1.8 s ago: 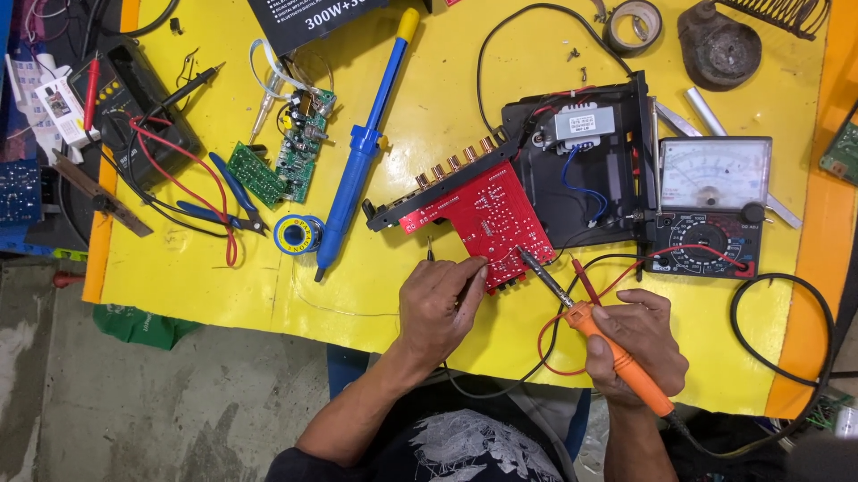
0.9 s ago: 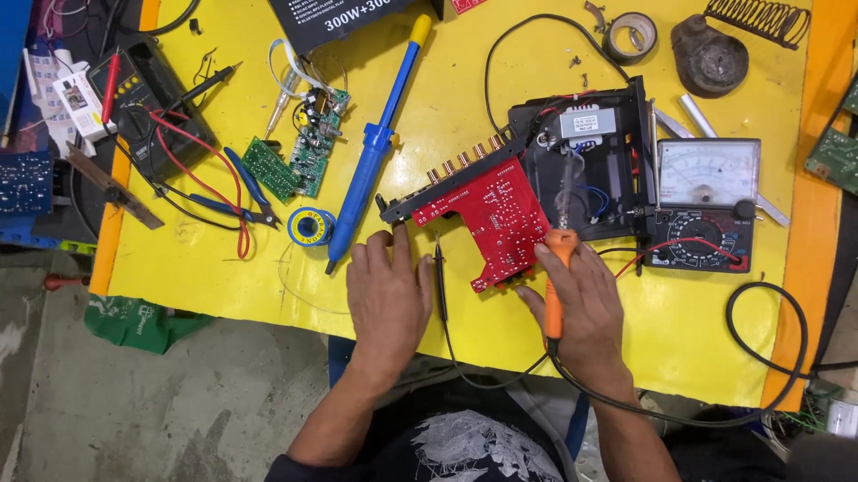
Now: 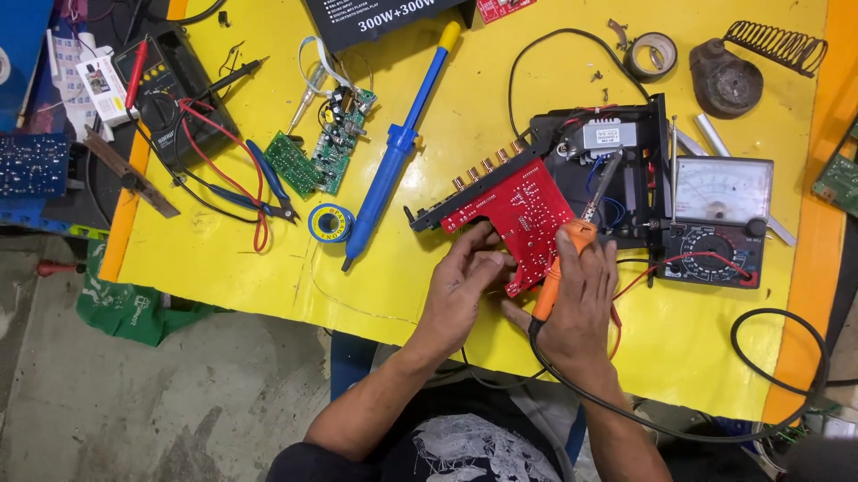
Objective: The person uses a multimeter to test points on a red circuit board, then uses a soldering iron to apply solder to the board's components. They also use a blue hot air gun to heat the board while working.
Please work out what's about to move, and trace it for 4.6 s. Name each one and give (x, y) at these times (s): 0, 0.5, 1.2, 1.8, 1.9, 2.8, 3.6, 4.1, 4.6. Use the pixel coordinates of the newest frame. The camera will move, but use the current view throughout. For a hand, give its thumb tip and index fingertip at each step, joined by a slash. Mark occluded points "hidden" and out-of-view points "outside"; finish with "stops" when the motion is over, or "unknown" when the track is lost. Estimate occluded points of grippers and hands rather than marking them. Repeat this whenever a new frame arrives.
orange soldering iron: (571, 248) (587, 247) (599, 243) (655, 323) (649, 319) (636, 314) (631, 319) (632, 318) (605, 268)
left hand: (498, 260)/(486, 224) (515, 244)/(522, 226) (548, 256)/(540, 225) (536, 258)/(530, 230) stops
right hand: (502, 295)/(566, 237) (498, 286)/(577, 232) (513, 287)/(587, 236) (679, 339)/(659, 313) (672, 332)/(651, 309) (657, 323)/(637, 304) (653, 329)/(635, 315) (659, 332)/(641, 315) (580, 285)/(596, 262)

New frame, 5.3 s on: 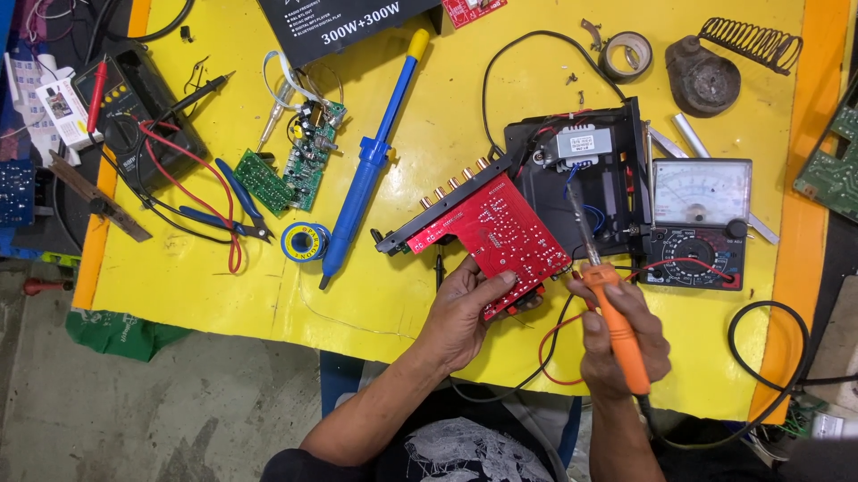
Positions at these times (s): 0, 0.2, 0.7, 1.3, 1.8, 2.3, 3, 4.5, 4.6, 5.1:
orange soldering iron: (607, 293) (648, 327) (640, 316) (638, 317) (643, 300) (637, 312) (627, 339) (631, 322) (624, 329) (607, 353)
right hand: (593, 315)/(608, 289) (665, 327)/(655, 313) (658, 312)/(644, 304) (658, 316)/(644, 309) (658, 295)/(643, 286) (657, 306)/(645, 299) (647, 345)/(637, 328) (633, 309)/(634, 301) (617, 322)/(623, 310) (601, 349)/(605, 340)

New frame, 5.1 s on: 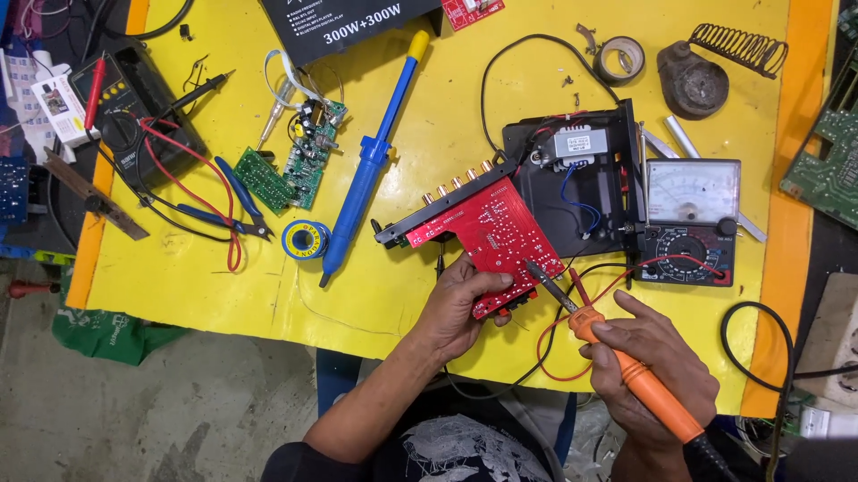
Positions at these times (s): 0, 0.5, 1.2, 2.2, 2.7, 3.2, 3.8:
orange soldering iron: (606, 341) (766, 273) outside (808, 91) stops
red circuit board: (489, 236) (495, 231) (496, 229) (494, 228) (495, 223) (500, 218) (506, 218)
left hand: (509, 280)/(501, 256) (514, 278)/(512, 254) (488, 277)/(509, 249) (502, 272)/(508, 250) (487, 289)/(490, 257) (493, 262)/(483, 250) (482, 300)/(480, 280)
right hand: (598, 340)/(602, 332) (776, 277)/(780, 267) outside/(844, 115) (797, 119)/(753, 117) (540, 270)/(531, 226) (547, 260)/(541, 211) (554, 261)/(555, 217)

